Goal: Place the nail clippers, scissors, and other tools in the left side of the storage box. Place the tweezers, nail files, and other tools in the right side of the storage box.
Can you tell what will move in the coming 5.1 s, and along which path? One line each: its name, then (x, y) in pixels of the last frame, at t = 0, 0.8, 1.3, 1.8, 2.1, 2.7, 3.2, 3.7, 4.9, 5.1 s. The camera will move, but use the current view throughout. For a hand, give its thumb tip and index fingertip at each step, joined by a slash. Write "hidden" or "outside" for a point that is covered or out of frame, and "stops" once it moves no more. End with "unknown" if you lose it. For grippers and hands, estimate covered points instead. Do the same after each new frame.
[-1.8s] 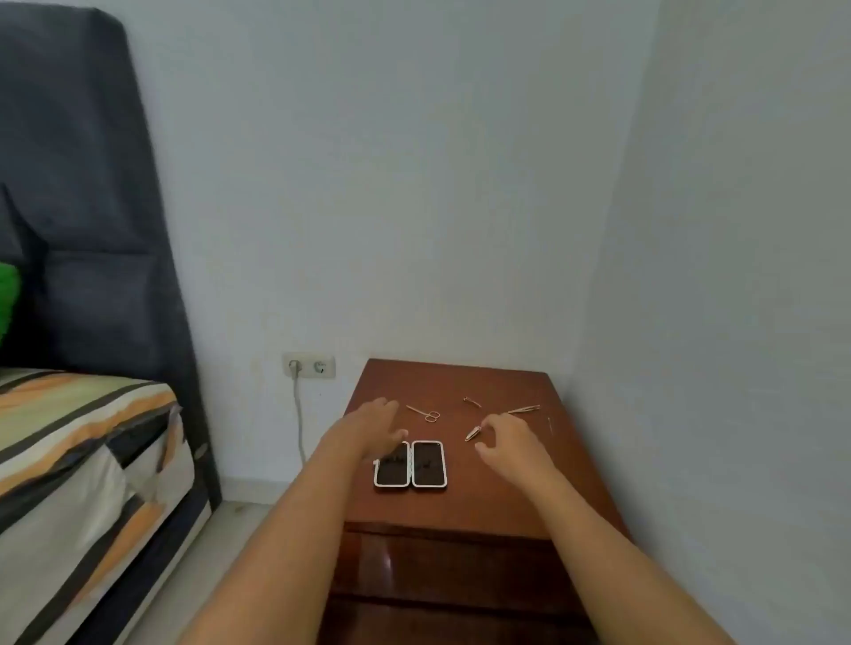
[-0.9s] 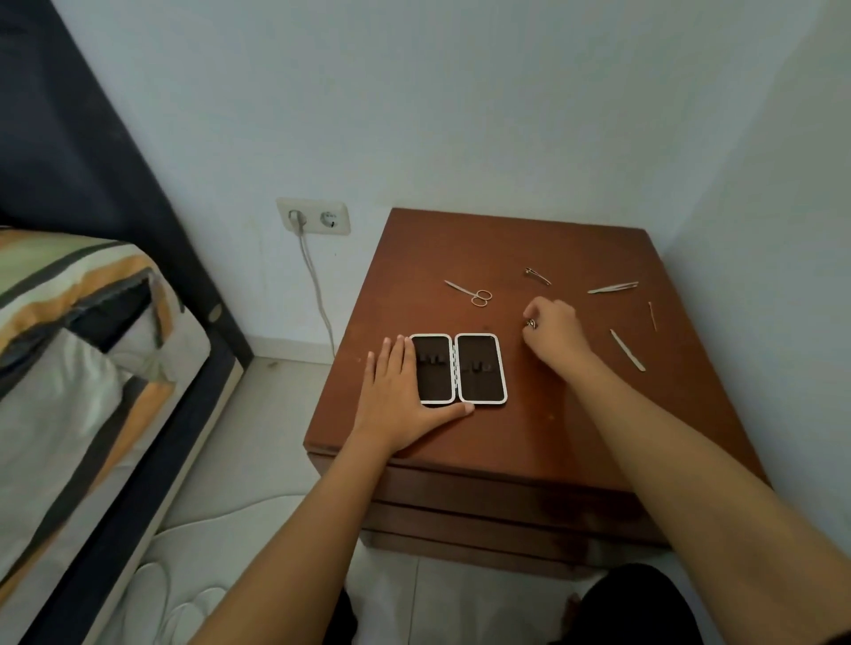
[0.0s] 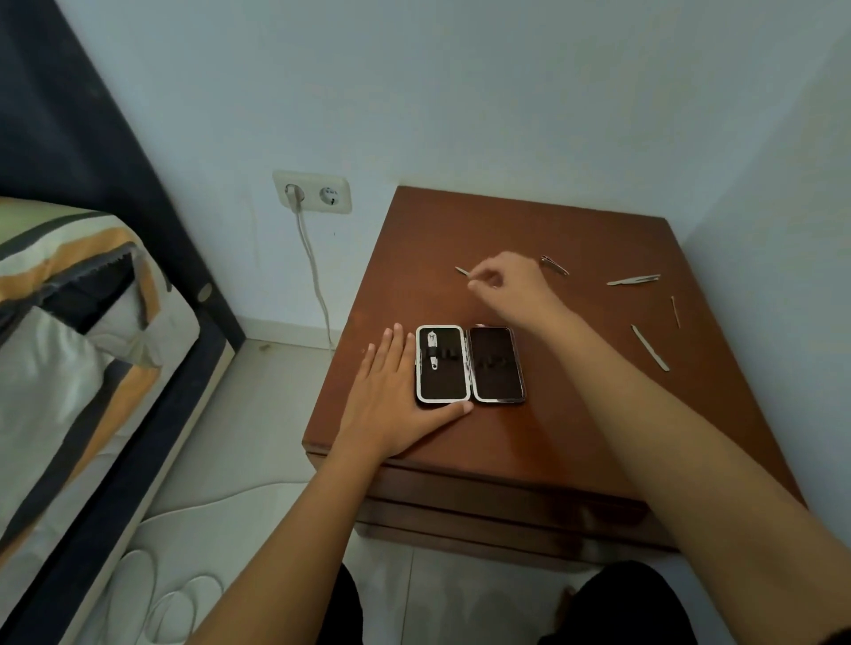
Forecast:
slanted silver nail clipper: (556, 265) (507, 287) (452, 351) stops
small silver scissors: (472, 277) (472, 277) (472, 277) (472, 277) (472, 277) (481, 295) (460, 380) (451, 373) (447, 362) (447, 362)
silver tweezers: (634, 279) (634, 279) (634, 279) (634, 279) (634, 279) (634, 279) (634, 279) (634, 279) (608, 278) (585, 286)
left hand: (470, 402)/(411, 322) (470, 401)/(413, 321) (465, 400)/(420, 323) (469, 400)/(421, 324) (470, 401)/(420, 324) (463, 396)/(419, 326) (448, 390)/(417, 329) (441, 390)/(418, 330) (453, 394)/(418, 327) (453, 394)/(418, 329)
right hand: (472, 281)/(468, 282) (508, 287)/(498, 271) (445, 337)/(442, 334) (452, 353)/(445, 329) (484, 302)/(478, 301) (495, 299)/(494, 321) (472, 392)/(486, 406) (463, 379)/(468, 394) (575, 286)/(595, 281) (532, 304)/(537, 298)

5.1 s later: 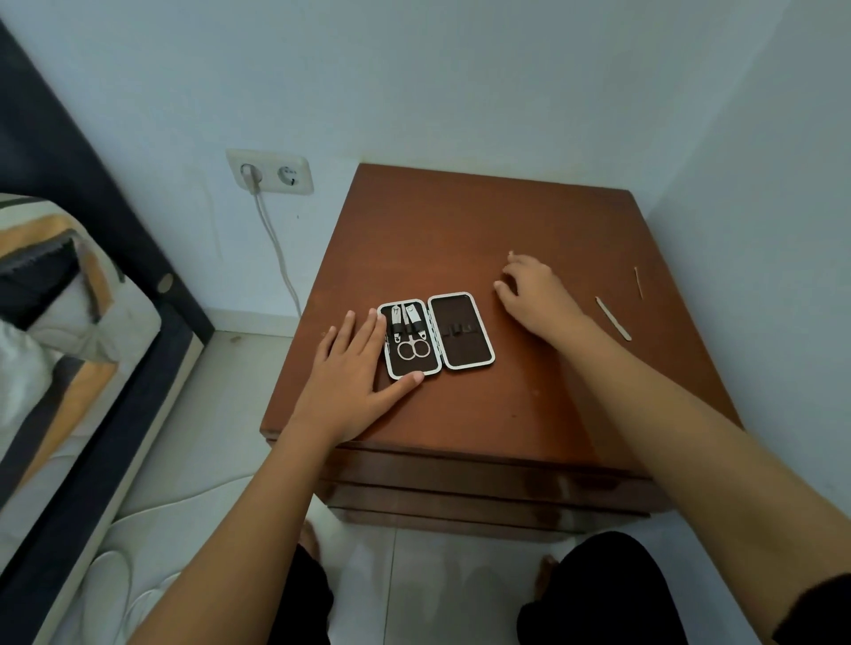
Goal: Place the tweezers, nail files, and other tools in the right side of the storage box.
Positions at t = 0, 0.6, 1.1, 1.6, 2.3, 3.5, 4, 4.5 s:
silver tweezers: (552, 260) (467, 288) (453, 309) (459, 331) stops
flat metal nail file: (613, 319) (613, 319) (613, 319) (613, 319) (612, 316) (592, 324) (499, 324) (454, 352)
right hand: (499, 280)/(505, 274) (466, 272)/(468, 251) (446, 307)/(446, 287) (457, 343)/(454, 313) (613, 321)/(618, 326) (608, 332)/(607, 340) (513, 338)/(507, 334) (463, 362)/(456, 354)

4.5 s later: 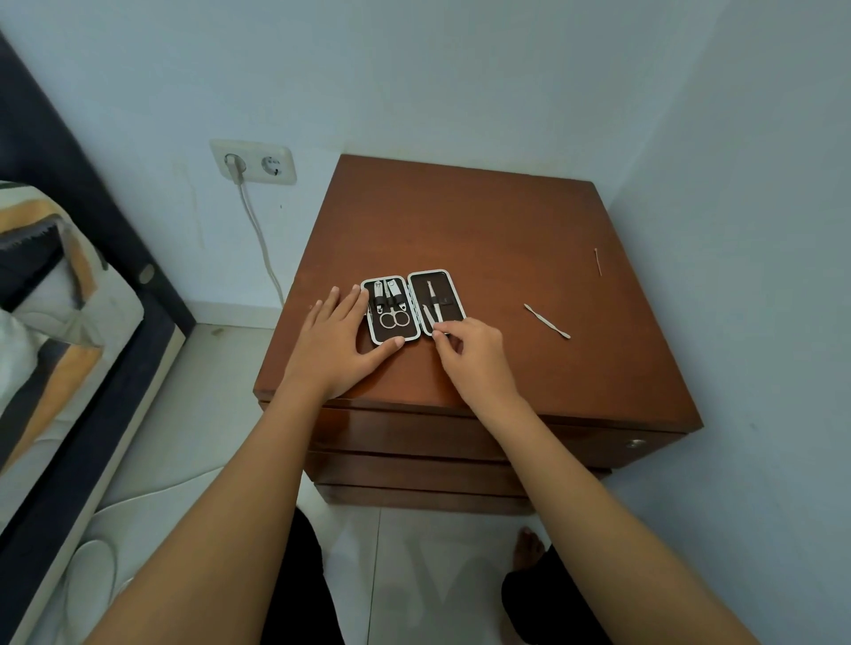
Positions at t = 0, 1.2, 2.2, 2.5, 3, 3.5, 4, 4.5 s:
double-ended metal cuticle pusher: (547, 321) (547, 321) (543, 324) (536, 316) (462, 322) (463, 320) (458, 317) (450, 301)
right hand: (439, 328)/(433, 322) (425, 334)/(426, 305) (558, 328)/(556, 336) (554, 324)/(547, 330) (480, 327)/(473, 334) (463, 320)/(470, 332) (459, 311)/(454, 305) (447, 320)/(454, 296)

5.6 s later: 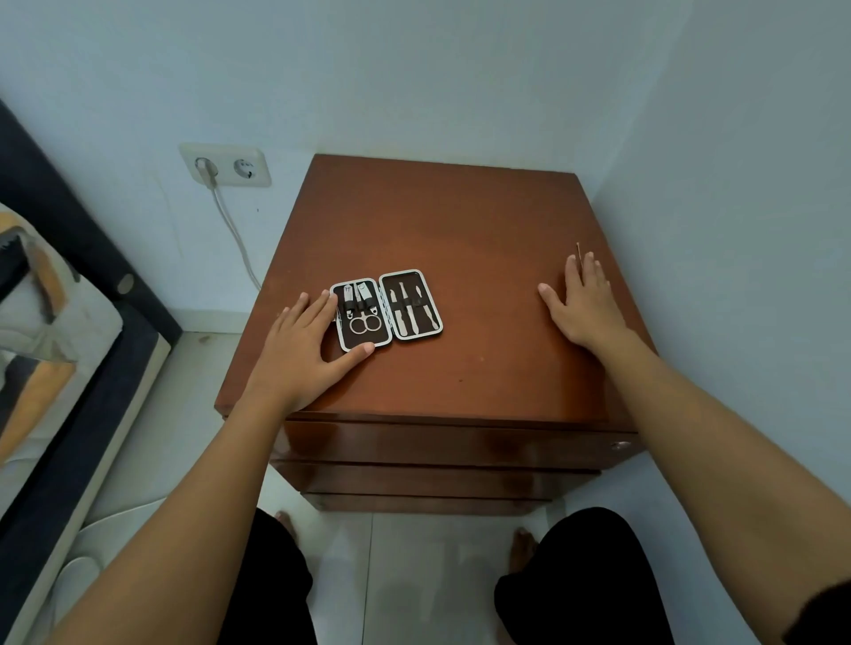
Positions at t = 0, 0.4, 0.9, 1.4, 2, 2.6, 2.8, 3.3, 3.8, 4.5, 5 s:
checkered manicure case: (387, 310) (386, 311) (384, 310) (383, 310) (380, 313) (380, 313) (380, 312) (380, 313) (381, 312) (381, 310) (406, 316)
thin metal ear pick: (580, 254) (515, 285) (473, 316) (445, 314) (427, 323) (413, 321) (409, 315) (413, 318) (409, 314) hidden hidden
left hand: (370, 346)/(335, 289) (369, 344)/(334, 290) (369, 343)/(334, 288) (369, 342)/(333, 288) (369, 342)/(334, 286) (368, 342)/(332, 287) (369, 341)/(333, 287) (369, 341)/(333, 288) (369, 341)/(333, 287) (376, 341)/(336, 276) (384, 338)/(371, 312)
right hand: (543, 286)/(575, 258) (486, 324)/(514, 289) (481, 321)/(488, 316) (466, 316)/(459, 323) (437, 317)/(428, 318) (433, 331)/(424, 324) (423, 327)/(420, 320) (430, 337)/(431, 315) (422, 338)/(423, 315) (439, 319)/(451, 334) (458, 287)/(446, 285)

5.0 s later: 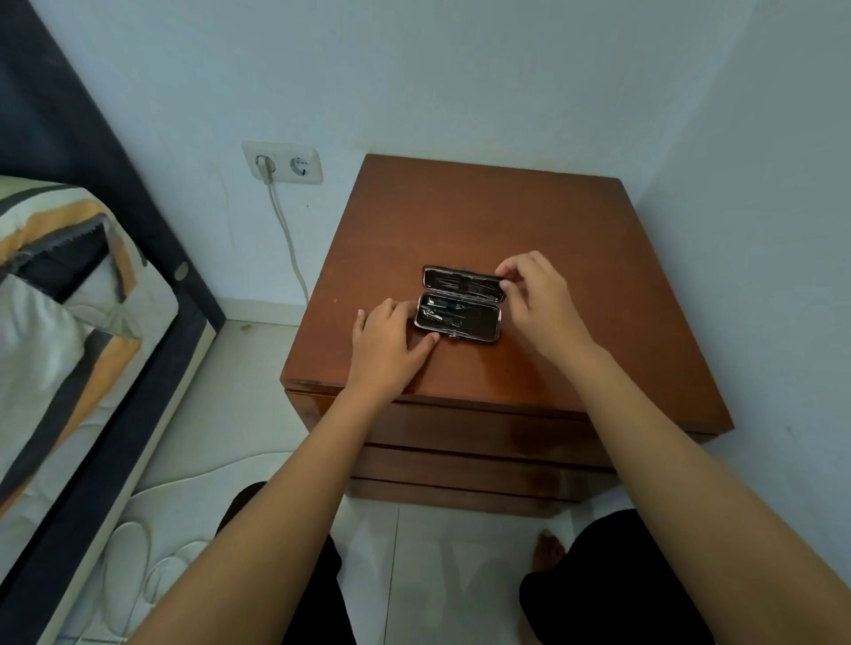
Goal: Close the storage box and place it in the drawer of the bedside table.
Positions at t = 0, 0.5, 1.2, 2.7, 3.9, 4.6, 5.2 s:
checkered manicure case: (460, 305) (457, 310) (463, 313) (469, 345) (457, 347) (470, 479) (492, 523)
wooden bedside table drawer: (495, 428) (495, 428) (495, 428) (489, 551) (489, 538) stops
left hand: (434, 326)/(421, 301) (439, 319)/(416, 292) (427, 322)/(416, 294) (246, 547)/(243, 518) (403, 339)/(379, 300) (402, 340)/(378, 303) (448, 483)/(423, 429)
right hand: (508, 281)/(497, 278) (495, 307)/(492, 299) (492, 322)/(496, 308) (772, 602)/(780, 579) (442, 363)/(448, 309) (460, 506)/(449, 445) (505, 528)/(512, 467)

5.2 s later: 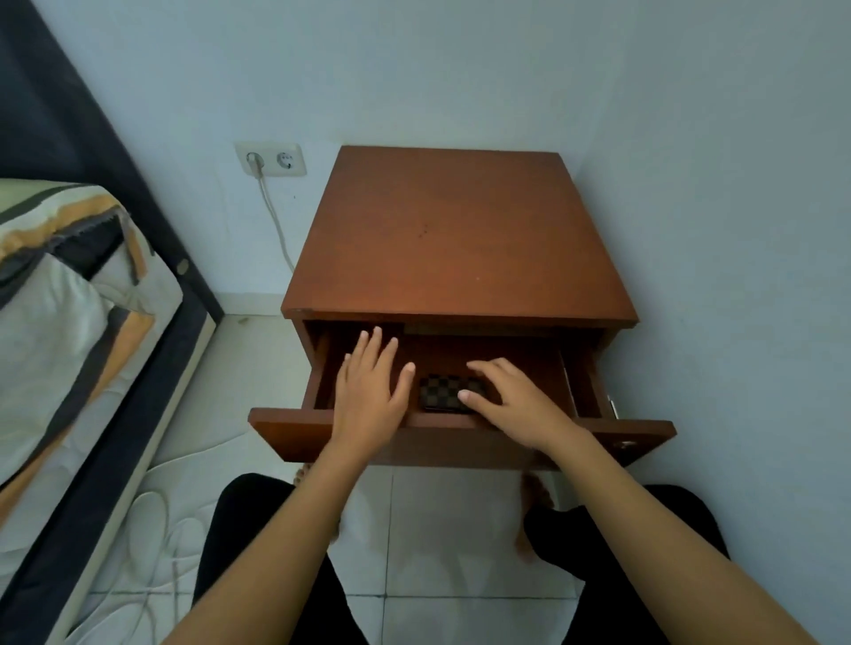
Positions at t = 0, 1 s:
wooden bedside table drawer: (460, 426) (454, 352)
left hand: (413, 361)/(395, 332) (425, 346)/(411, 305)
right hand: (458, 390)/(466, 357) (486, 350)/(489, 311)

